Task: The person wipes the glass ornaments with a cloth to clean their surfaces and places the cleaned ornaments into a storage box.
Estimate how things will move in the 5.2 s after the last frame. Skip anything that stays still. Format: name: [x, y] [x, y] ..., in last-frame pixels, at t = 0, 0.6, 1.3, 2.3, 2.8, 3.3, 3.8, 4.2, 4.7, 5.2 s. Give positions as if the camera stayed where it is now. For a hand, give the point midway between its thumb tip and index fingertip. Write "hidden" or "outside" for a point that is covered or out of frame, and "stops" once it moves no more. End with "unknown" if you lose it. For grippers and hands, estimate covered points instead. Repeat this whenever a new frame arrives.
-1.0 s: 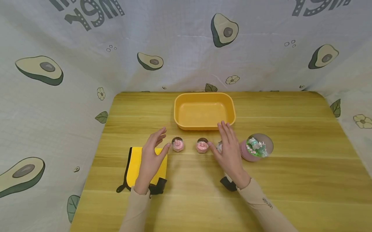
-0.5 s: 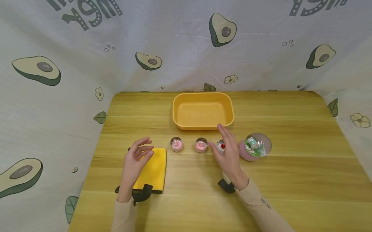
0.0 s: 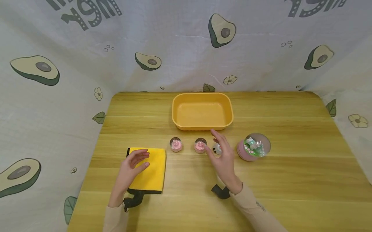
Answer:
yellow cloth with black trim: [144, 170] [144, 170] [144, 170] [144, 170] [144, 170] [145, 170] [145, 169] [145, 169] [149, 164] [155, 160]
small snow globe with pink base: [176, 144] [176, 144] [176, 144] [176, 144] [176, 145] [175, 145] [175, 148] [175, 149] [179, 148] [186, 145]
left hand: [153, 159] [161, 168] [163, 171] [164, 170] [165, 171] [165, 170] [164, 170] [163, 169] [160, 162] [161, 156]
right hand: [216, 140] [208, 146] [194, 149] [183, 144] [182, 144] [182, 146] [181, 150] [181, 151] [185, 150] [192, 148]

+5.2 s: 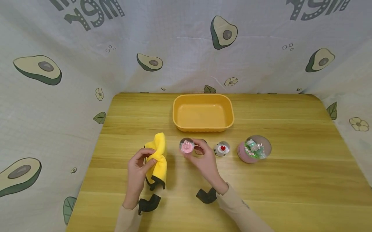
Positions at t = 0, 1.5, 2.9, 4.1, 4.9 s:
yellow cloth with black trim: [156, 160] [174, 154] [186, 159] stops
small snow globe with pink base: [187, 146] [198, 147] [198, 151] [196, 153] [195, 155]
left hand: [161, 156] [175, 150] [194, 148] [198, 153] [196, 154]
right hand: [192, 149] [210, 147] [208, 153] [209, 157] [207, 158]

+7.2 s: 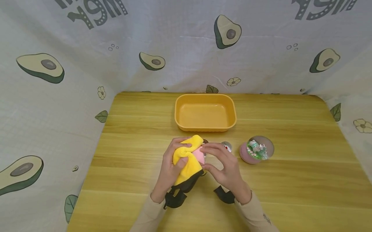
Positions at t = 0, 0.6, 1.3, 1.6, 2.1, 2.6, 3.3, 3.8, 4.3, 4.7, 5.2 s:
left hand: [197, 153] [199, 154] [200, 156] [198, 152] [196, 151] [201, 156] [196, 151] [200, 156] [203, 158] [198, 153] [197, 152]

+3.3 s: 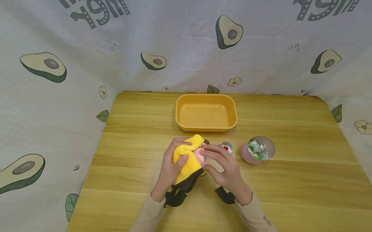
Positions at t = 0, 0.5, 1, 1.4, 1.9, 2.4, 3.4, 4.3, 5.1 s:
small snow globe with pink base: [197, 155] [201, 156] [202, 155] [199, 152] [198, 154] [200, 156] [201, 154] [211, 146] [221, 146]
left hand: [197, 150] [201, 155] [204, 158] [199, 153] [198, 151] [201, 156] [195, 152] [189, 149] unknown
right hand: [209, 160] [212, 159] [213, 155] [211, 151] [208, 158] [211, 158] [212, 155] [222, 150] [224, 147]

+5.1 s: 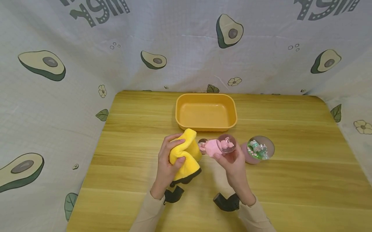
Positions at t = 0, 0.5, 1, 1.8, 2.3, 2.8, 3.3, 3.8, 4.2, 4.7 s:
yellow cloth with black trim: [185, 156] [186, 156] [187, 157] [188, 157] [191, 161] [192, 161] [187, 160] [189, 161] [189, 161] [193, 160]
small snow globe with pink base: [221, 146] [216, 149] [212, 152] [204, 154] [203, 157] [204, 156] [200, 155] [201, 154] [200, 155] [203, 155]
right hand: [224, 146] [221, 150] [216, 154] [212, 157] [213, 161] [214, 159] [212, 159] [215, 157] [212, 159] [213, 154]

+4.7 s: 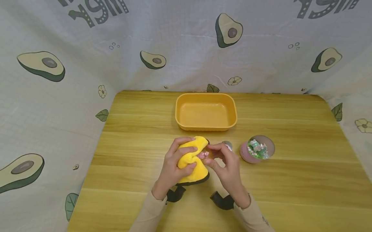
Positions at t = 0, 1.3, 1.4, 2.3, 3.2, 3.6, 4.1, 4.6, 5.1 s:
left hand: [202, 157] [201, 157] [201, 157] [198, 153] [195, 148] [202, 156] [194, 148] [198, 149] [202, 157]
right hand: [213, 154] [210, 155] [211, 155] [210, 158] [207, 159] [213, 157] [212, 154] [211, 159] [214, 158]

